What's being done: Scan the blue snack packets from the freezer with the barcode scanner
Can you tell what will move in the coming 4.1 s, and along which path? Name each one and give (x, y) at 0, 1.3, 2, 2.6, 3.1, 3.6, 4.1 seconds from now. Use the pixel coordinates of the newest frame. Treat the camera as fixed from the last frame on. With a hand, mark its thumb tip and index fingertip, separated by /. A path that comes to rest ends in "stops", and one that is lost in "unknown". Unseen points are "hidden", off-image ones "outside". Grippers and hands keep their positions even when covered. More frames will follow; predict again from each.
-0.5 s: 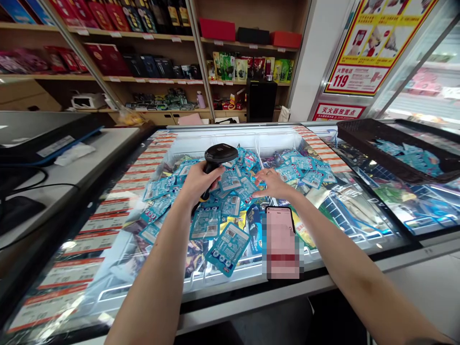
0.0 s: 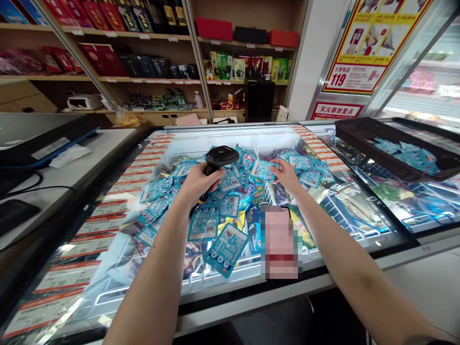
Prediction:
black barcode scanner: (218, 161) (230, 170) (224, 166) (206, 157) (204, 156) (193, 154) (196, 154)
blue snack packet: (262, 172) (269, 167) (271, 165) (288, 160) (298, 160) hidden hidden
blue snack packet: hidden hidden hidden (227, 178) (227, 178) (227, 178) (231, 163)
left hand: (226, 172)/(220, 175) (235, 182)/(225, 191) (230, 177)/(225, 181) (216, 167)/(212, 172) (214, 166)/(210, 170) (205, 163)/(201, 169) (207, 163)/(204, 167)
right hand: (269, 168)/(270, 163) (278, 163)/(280, 158) (283, 161)/(284, 156) (298, 160)/(301, 154) (283, 162)/(282, 153) (250, 175)/(247, 162) (244, 168)/(232, 162)

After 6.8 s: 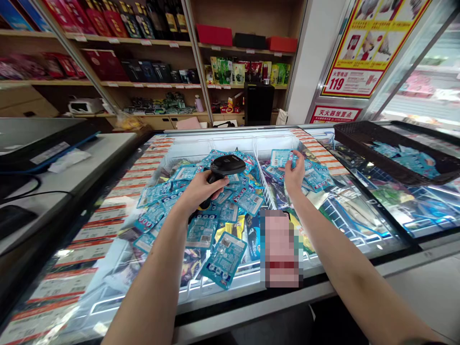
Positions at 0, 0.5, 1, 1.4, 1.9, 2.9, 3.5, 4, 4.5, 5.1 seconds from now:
black barcode scanner: (224, 170) (216, 166) (204, 160) (206, 161) (211, 163) (230, 173) (232, 173) (229, 172) (210, 161) (203, 160)
blue snack packet: (249, 200) (249, 200) (249, 200) (249, 200) (270, 168) (271, 163) (271, 163) (277, 158) (292, 160) (294, 163)
left hand: (230, 181)/(224, 186) (223, 176)/(219, 181) (215, 171)/(211, 174) (216, 172)/(212, 175) (219, 175)/(215, 178) (235, 187)/(226, 193) (236, 186)/(226, 194) (235, 184)/(228, 188) (218, 173)/(214, 180) (214, 171)/(209, 175)
right hand: (290, 161)/(293, 152) (290, 170)/(293, 160) (252, 187)/(255, 184) (247, 204)/(251, 190) (274, 163)/(280, 167) (273, 166)/(282, 160) (273, 167)/(282, 160) (279, 162)/(288, 156) (296, 165)/(305, 158) (271, 167)/(268, 160)

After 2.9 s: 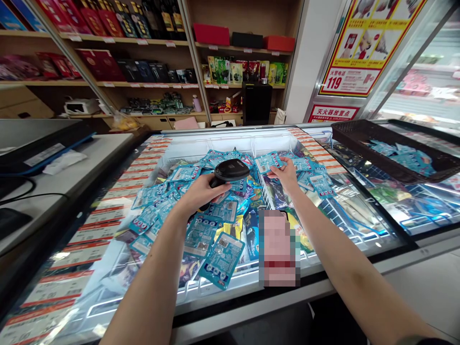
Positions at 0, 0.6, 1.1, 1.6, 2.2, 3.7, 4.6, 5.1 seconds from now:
black barcode scanner: (227, 173) (229, 174) (226, 172) (207, 162) (200, 160) (202, 161) (226, 174) (228, 176)
blue snack packet: (268, 163) (268, 162) (274, 158) (290, 160) (291, 163) hidden hidden hidden
blue snack packet: hidden hidden hidden (244, 165) (244, 165) (257, 177) (269, 159) (269, 159)
left hand: (232, 187)/(223, 193) (234, 187)/(223, 195) (232, 185)/(225, 188) (215, 174)/(211, 180) (210, 171)/(206, 176) (212, 173)/(208, 175) (229, 188)/(222, 195) (230, 189)/(223, 196)
right hand: (271, 166)/(280, 160) (270, 166)/(280, 159) (276, 162)/(285, 156) (294, 165)/(303, 158) (269, 167)/(266, 160) (259, 168)/(261, 170) (272, 161)/(279, 164) (272, 161)/(279, 165)

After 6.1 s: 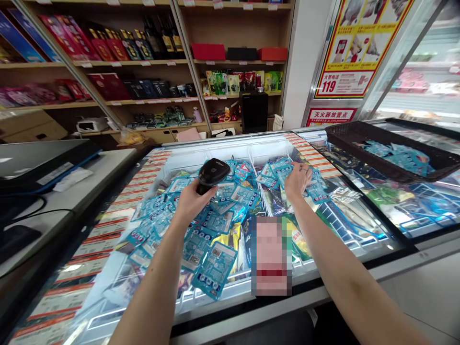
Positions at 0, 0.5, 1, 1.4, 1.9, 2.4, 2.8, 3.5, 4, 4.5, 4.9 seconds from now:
black barcode scanner: (211, 175) (211, 177) (216, 182) (219, 185) (221, 187) (222, 185) (226, 186) stops
blue snack packet: (243, 195) (243, 195) (247, 188) (250, 183) (258, 177) stops
left hand: (217, 189)/(212, 189) (217, 191)/(211, 188) (221, 196)/(216, 189) (224, 199)/(219, 193) (226, 202)/(221, 202) (226, 197)/(221, 200) (229, 199)/(224, 202) stops
right hand: (296, 172)/(292, 164) (259, 179)/(259, 177) (251, 196)/(251, 180) (257, 184)/(260, 172) (267, 175)/(270, 167) stops

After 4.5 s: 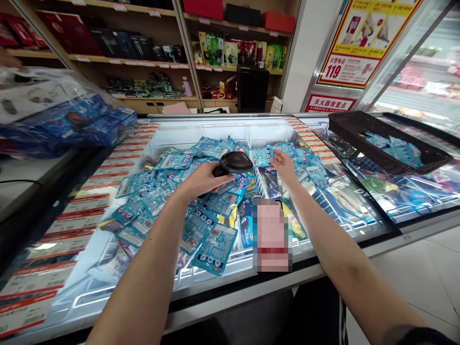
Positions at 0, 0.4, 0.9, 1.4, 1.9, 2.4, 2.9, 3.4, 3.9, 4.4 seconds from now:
black barcode scanner: (232, 165) (231, 163) (224, 157) (206, 149) (191, 149) (192, 151) (204, 154) (215, 162) (225, 169) (226, 171)
blue snack packet: (262, 156) (262, 157) (283, 153) (281, 153) (281, 158) (281, 158) hidden hidden hidden hidden
blue snack packet: hidden hidden hidden (225, 173) (225, 173) (230, 174) (262, 164) (258, 157) stops
left hand: (234, 178)/(225, 182) (234, 176)/(226, 180) (228, 171)/(221, 175) (213, 163)/(207, 168) (202, 162)/(198, 164) (202, 163)/(199, 166) (210, 169)/(205, 173) (219, 178)/(213, 178) (227, 185)/(221, 185) (229, 186)/(222, 186)
right hand: (269, 158)/(271, 150) (269, 157)/(271, 149) (295, 153)/(295, 144) (288, 155)/(289, 147) (244, 176)/(239, 168) (241, 185)/(232, 177) (265, 158)/(258, 155) (264, 158)/(271, 147) (267, 157)/(269, 150) (267, 156)/(269, 151)

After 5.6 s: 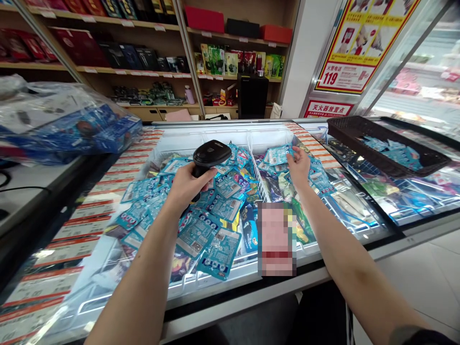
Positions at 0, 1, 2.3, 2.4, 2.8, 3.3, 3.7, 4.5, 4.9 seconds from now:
black barcode scanner: (209, 158) (206, 157) (233, 166) (233, 165) (233, 166) (212, 154) (211, 155) (215, 156) (215, 156)
blue snack packet: hidden (249, 179) (264, 157) (264, 157) (265, 155) (278, 156) (272, 159) stops
blue snack packet: (226, 208) (226, 208) (226, 208) (226, 208) (226, 208) (226, 208) (226, 208) (234, 201) (238, 199)
left hand: (216, 172)/(211, 177) (214, 171)/(209, 173) (237, 179)/(229, 182) (237, 177)/(228, 182) (236, 179)/(229, 183) (220, 167)/(215, 172) (218, 167)/(215, 172) (222, 169)/(215, 175) (222, 169)/(216, 174)
right hand: (288, 155)/(291, 149) (252, 175)/(253, 176) (270, 158)/(274, 165) (271, 158)/(274, 165) (273, 156)/(275, 163) (284, 159)/(293, 148) (241, 195)/(231, 197) (240, 204)/(239, 192) (235, 206)/(229, 189)

